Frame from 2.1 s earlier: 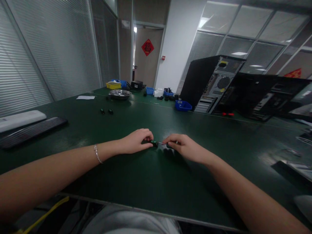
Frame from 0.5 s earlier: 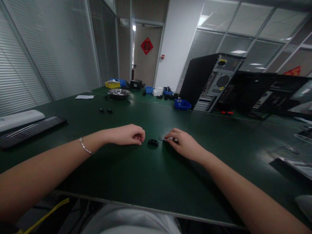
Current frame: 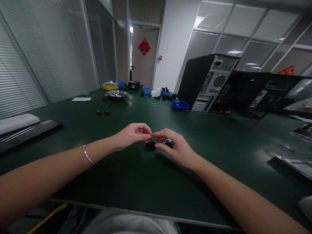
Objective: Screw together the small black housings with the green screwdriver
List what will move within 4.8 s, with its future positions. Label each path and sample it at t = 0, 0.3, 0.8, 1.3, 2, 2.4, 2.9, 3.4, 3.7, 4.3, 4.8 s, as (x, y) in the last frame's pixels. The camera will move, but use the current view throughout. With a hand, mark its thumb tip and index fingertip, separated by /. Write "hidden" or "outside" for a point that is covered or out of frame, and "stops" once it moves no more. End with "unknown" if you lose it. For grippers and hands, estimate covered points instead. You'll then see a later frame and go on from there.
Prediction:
small black housing: (151, 145) (151, 145) (151, 145) (151, 150) (150, 151) (149, 152) stops
tiny green insert: (151, 136) (153, 140) (153, 141) (156, 143) (154, 152) (154, 152) hidden hidden hidden hidden hidden
left hand: (153, 138)/(152, 136) (153, 141)/(153, 137) (152, 139)/(152, 135) (149, 157)/(156, 146) (157, 165)/(155, 147) (158, 165)/(155, 148) stops
right hand: (157, 146)/(152, 137) (155, 144)/(151, 138) (156, 145)/(151, 138) (159, 144)/(154, 138) (155, 155)/(153, 152) (155, 156)/(155, 155) (156, 156)/(154, 156) (157, 156)/(156, 162) (156, 157)/(154, 157) (156, 155)/(153, 147) (156, 156)/(153, 151)

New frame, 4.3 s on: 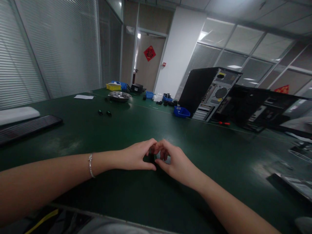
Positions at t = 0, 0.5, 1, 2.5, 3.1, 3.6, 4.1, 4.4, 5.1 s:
small black housing: (151, 158) (150, 158) (150, 157) (148, 150) (148, 150) (149, 148) (149, 148) (129, 120) hidden
left hand: (158, 172)/(158, 154) (158, 171)/(158, 155) (157, 171)/(159, 156) (149, 158)/(153, 151) (150, 157)/(153, 153) (150, 157)/(154, 150) (149, 157)/(154, 147) (130, 125)/(131, 119) (101, 112)/(99, 106)
right hand: (158, 161)/(155, 153) (157, 162)/(154, 156) (158, 163)/(155, 163) (162, 153)/(157, 153) (161, 154)/(157, 154) (162, 152)/(158, 152) stops

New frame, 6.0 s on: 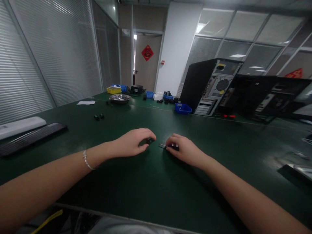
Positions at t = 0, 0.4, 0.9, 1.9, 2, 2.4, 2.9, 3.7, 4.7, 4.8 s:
small black housing: (149, 140) (150, 145) (151, 146) (150, 146) (151, 146) (150, 146) (151, 148) stops
left hand: (148, 146)/(157, 141) (146, 149)/(156, 146) (147, 148)/(156, 146) (148, 150)/(155, 147) (149, 150)/(155, 146) (151, 149)/(153, 146) (153, 152)/(154, 148) (152, 154)/(156, 146) (152, 155)/(154, 146) (152, 155)/(153, 145)
right hand: (168, 149)/(167, 147) (167, 149)/(166, 147) (166, 151)/(165, 147) (166, 151)/(163, 147) (165, 151)/(161, 146) (163, 151)/(158, 149) (162, 150)/(157, 149) (163, 151)/(157, 149) (162, 154)/(158, 155) (162, 154)/(157, 155)

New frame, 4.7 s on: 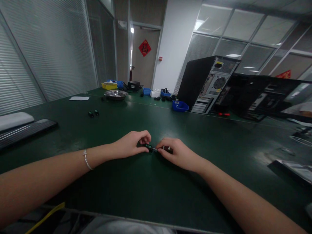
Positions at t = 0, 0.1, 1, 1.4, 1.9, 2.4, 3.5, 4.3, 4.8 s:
green screwdriver: (166, 150) (165, 149) (169, 142) (168, 144) (166, 146) (166, 146) hidden hidden hidden
tiny green insert: hidden hidden (140, 146) (142, 146) (147, 132) (155, 140) (157, 145) (154, 151) (154, 152)
left hand: (149, 152)/(151, 144) (149, 153)/(150, 143) (138, 144)/(141, 140) (140, 146)/(141, 146) (148, 133)/(148, 134) (154, 140)/(153, 140) (150, 162)/(155, 146) (154, 163)/(154, 148) (154, 163)/(154, 148)
right hand: (160, 151)/(155, 152) (159, 152)/(155, 153) (165, 144)/(161, 143) (163, 145)/(159, 144) (160, 142)/(155, 136) (156, 144)/(153, 140) (159, 150)/(155, 144) (156, 156)/(152, 150) (154, 159)/(151, 149)

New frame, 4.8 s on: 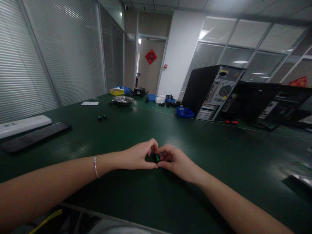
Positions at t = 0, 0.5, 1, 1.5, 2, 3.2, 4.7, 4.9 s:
green screwdriver: hidden hidden hidden hidden (172, 151) (170, 153) (168, 157) (168, 157)
small black housing: (155, 158) (154, 158) (124, 119) (113, 122) stops
small black housing: (105, 117) (105, 117) (105, 117) (107, 113) (109, 110) (152, 150) (155, 153) (156, 154)
left hand: (158, 169)/(158, 154) (158, 170)/(159, 154) (128, 123)/(128, 118) (107, 117)/(106, 113) (114, 114)/(113, 110) (153, 153)/(154, 149) (155, 156)/(155, 153) (156, 155)/(155, 153)
right hand: (158, 165)/(156, 155) (162, 162)/(156, 165) (165, 156)/(158, 157) (165, 157)/(158, 157) (169, 152)/(163, 151) (164, 156)/(160, 153) (159, 157)/(159, 156) (159, 157)/(159, 156)

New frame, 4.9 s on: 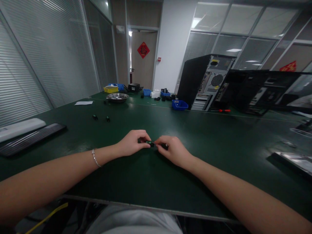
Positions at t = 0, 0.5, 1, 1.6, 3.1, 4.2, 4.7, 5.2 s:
left hand: (151, 146)/(151, 145) (152, 147)/(152, 145) (153, 148)/(154, 146) (153, 147)/(154, 145) (152, 147)/(154, 143) (147, 151)/(149, 145) (151, 151)/(152, 146) (151, 150)/(151, 147)

